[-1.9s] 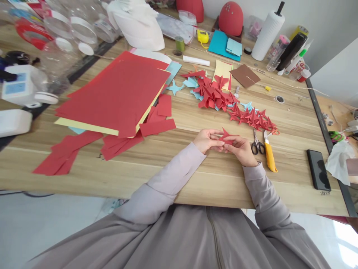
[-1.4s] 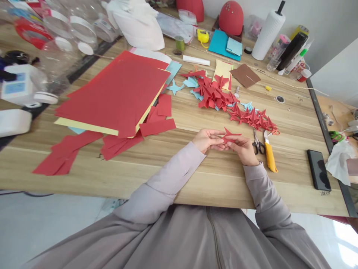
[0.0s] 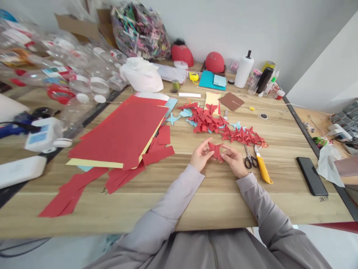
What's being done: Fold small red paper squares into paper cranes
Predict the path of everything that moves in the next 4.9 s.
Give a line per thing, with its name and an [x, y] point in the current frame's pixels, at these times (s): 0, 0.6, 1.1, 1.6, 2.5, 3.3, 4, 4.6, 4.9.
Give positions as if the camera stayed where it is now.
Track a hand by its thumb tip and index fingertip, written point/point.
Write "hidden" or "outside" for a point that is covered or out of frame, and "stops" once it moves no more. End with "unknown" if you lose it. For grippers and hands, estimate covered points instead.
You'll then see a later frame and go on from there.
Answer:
left hand: [217, 152]/[214, 140] [218, 153]/[219, 150] [220, 150]/[220, 150] [216, 146]/[216, 141] [218, 147]/[211, 137] [220, 149]/[215, 139] stops
right hand: [221, 155]/[220, 146] [220, 150]/[221, 144] [220, 150]/[220, 145] [218, 151]/[219, 150] [219, 148]/[223, 150] [219, 147]/[224, 150] [220, 148]/[225, 149] stops

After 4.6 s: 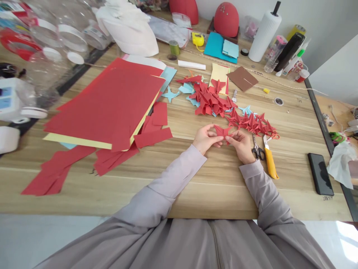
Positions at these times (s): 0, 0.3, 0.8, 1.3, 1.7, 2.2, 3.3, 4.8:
left hand: [227, 138]/[220, 127] [227, 138]/[220, 127] [227, 137]/[219, 127] [228, 138]/[223, 132] [226, 139]/[223, 130] [227, 138]/[223, 130] [225, 135]/[224, 133] [224, 137]/[224, 134]

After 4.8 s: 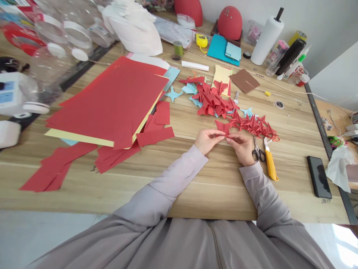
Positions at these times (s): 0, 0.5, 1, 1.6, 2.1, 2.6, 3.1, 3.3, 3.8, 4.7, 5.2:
left hand: [226, 137]/[226, 134] [227, 138]/[227, 137] [227, 135]/[226, 133] [227, 136]/[226, 132] [227, 136]/[225, 133] [228, 136]/[226, 133] [227, 136]/[225, 134] [226, 135]/[225, 133] [228, 139]/[215, 135] stops
right hand: [226, 140]/[228, 137] [227, 139]/[229, 138] [229, 137]/[231, 138] [229, 136]/[231, 138] [229, 137]/[231, 138] [229, 136]/[231, 137] [229, 136]/[232, 137] [229, 136]/[233, 137] [228, 137]/[232, 138] [227, 140]/[231, 132] [227, 139]/[232, 130]

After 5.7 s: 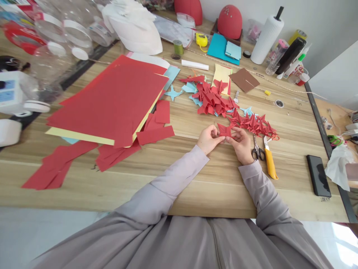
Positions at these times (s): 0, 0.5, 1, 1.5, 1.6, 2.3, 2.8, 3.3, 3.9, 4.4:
left hand: [227, 138]/[215, 135] [228, 137]/[214, 134] [228, 137]/[214, 135] [227, 136]/[214, 134] [226, 134]/[216, 134] [221, 128]/[212, 130] [223, 136]/[223, 125] [221, 137]/[224, 132] [227, 138]/[225, 136] [226, 134]/[218, 134]
right hand: [226, 137]/[232, 129] [227, 137]/[230, 131] [228, 136]/[231, 132] [232, 133]/[231, 130] [233, 132]/[231, 128] [227, 138]/[223, 131] [227, 140]/[229, 135] [227, 139]/[230, 130] [227, 138]/[228, 136] [224, 138]/[226, 139]

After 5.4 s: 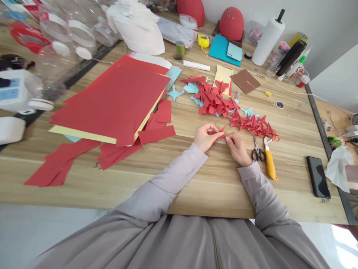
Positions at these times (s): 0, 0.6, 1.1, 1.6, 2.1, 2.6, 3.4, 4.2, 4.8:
small red folded paper piece: [223, 134] [223, 133] [223, 133] [223, 135] [223, 137] [223, 140] stops
left hand: [226, 133]/[217, 133] [226, 134]/[218, 133] [226, 133]/[217, 132] [228, 134]/[219, 135] [228, 137]/[225, 136] stops
right hand: [227, 137]/[227, 144] [225, 139]/[226, 142] [227, 138]/[225, 142] [224, 140]/[224, 141] [222, 142]/[225, 143] stops

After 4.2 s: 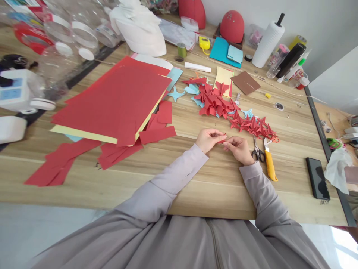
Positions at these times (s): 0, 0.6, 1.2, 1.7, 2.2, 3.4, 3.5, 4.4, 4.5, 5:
small red folded paper piece: [222, 140] [221, 140] [226, 135] [228, 134] [226, 136] [222, 135] [222, 135] [224, 138] [226, 138] [223, 137]
left hand: [228, 137]/[225, 137] [226, 131]/[224, 137] [229, 140]/[224, 137] [224, 129]/[226, 126] [229, 138]/[226, 134] [226, 134]/[223, 133] [225, 132]/[222, 132] [227, 135]/[224, 135] [226, 135]/[224, 134] [225, 132]/[225, 130]
right hand: [223, 144]/[225, 146] [221, 145]/[224, 147] [228, 140]/[227, 142] [231, 137]/[231, 138] [231, 137]/[228, 140] [228, 140]/[225, 139] [229, 140]/[226, 138] [230, 137]/[227, 141] [235, 134]/[228, 140] [227, 139]/[227, 144]

